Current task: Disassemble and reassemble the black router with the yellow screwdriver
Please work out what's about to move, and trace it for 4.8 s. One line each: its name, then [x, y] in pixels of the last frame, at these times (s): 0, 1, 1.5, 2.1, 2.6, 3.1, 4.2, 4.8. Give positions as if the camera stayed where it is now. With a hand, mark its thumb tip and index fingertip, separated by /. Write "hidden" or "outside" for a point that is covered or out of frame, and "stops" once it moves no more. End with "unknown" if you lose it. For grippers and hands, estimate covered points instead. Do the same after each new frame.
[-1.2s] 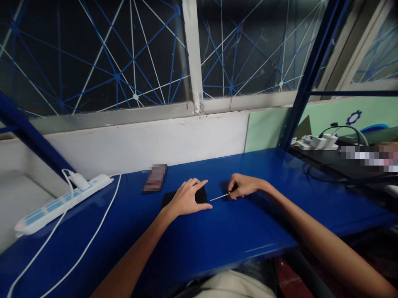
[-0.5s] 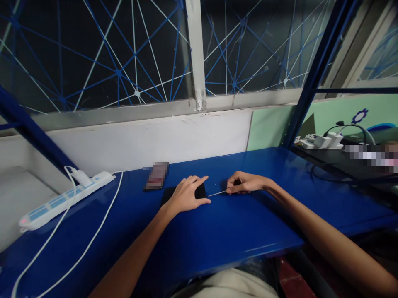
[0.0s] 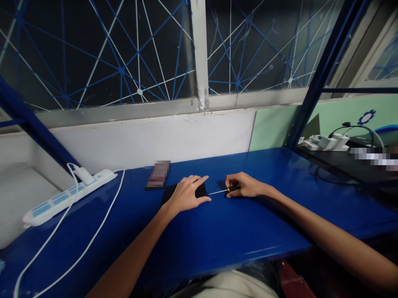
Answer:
left hand: [211, 200]/[208, 177] [211, 198]/[209, 177] [211, 198]/[209, 177] [211, 198]/[210, 177] [212, 198]/[210, 177] [211, 198]/[210, 177] [208, 196]/[208, 196] [210, 196]/[209, 196]
right hand: [228, 198]/[231, 190] [227, 187]/[229, 190] [228, 198]/[231, 191] [229, 197]/[233, 191] [228, 191]/[232, 194] stops

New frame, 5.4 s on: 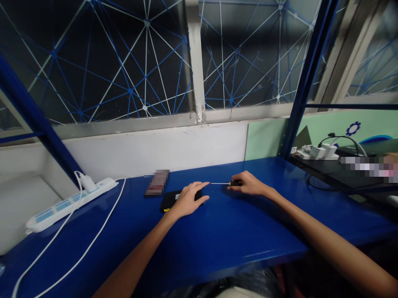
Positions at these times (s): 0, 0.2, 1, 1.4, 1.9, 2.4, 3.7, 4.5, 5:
black router: [182, 199] [183, 199] [190, 196] [183, 198] [182, 202] [186, 203] stops
yellow and black screwdriver: [230, 183] [231, 183] [232, 183] [230, 186] [230, 187] [229, 188] [224, 193] stops
left hand: [208, 197]/[210, 184] [205, 205]/[206, 182] [206, 198]/[206, 183] [200, 194]/[195, 180] [197, 192]/[189, 177] [172, 192]/[190, 184] [211, 218]/[207, 192] stops
right hand: [228, 189]/[236, 190] [229, 188]/[238, 189] [231, 189]/[237, 189] [230, 190]/[234, 190] [229, 192]/[234, 191] [230, 192]/[233, 191] [221, 193]/[234, 200] stops

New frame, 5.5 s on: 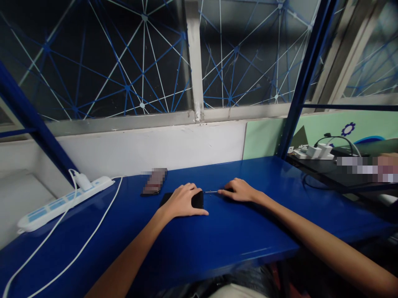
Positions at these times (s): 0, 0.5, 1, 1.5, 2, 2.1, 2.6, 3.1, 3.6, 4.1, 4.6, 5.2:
right hand: [218, 192]/[231, 198] [219, 193]/[231, 198] [219, 192]/[232, 198] [220, 190]/[230, 197] [220, 188]/[228, 197] [221, 189]/[229, 197] [222, 196]/[226, 192] [220, 194]/[225, 195] [221, 196]/[223, 190] [222, 198]/[228, 195] [220, 191]/[227, 195] [222, 196]/[228, 192]

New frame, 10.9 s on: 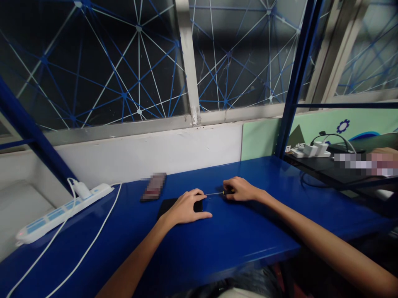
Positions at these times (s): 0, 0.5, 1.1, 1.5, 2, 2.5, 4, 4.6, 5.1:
yellow and black screwdriver: [223, 193] [227, 188] [225, 207] [225, 206] [225, 206] [224, 205] [223, 199] stops
left hand: [213, 216]/[209, 198] [211, 219]/[212, 197] [205, 220]/[208, 196] [206, 220]/[208, 200] [206, 219]/[208, 202] [206, 219]/[207, 201] [206, 214]/[206, 202] stops
right hand: [229, 196]/[229, 193] [231, 192]/[231, 190] [228, 214]/[235, 212] [228, 213]/[236, 211] [227, 213]/[236, 211] [227, 214]/[235, 209] [222, 208]/[227, 199] [223, 203]/[224, 198] [224, 209]/[226, 202]

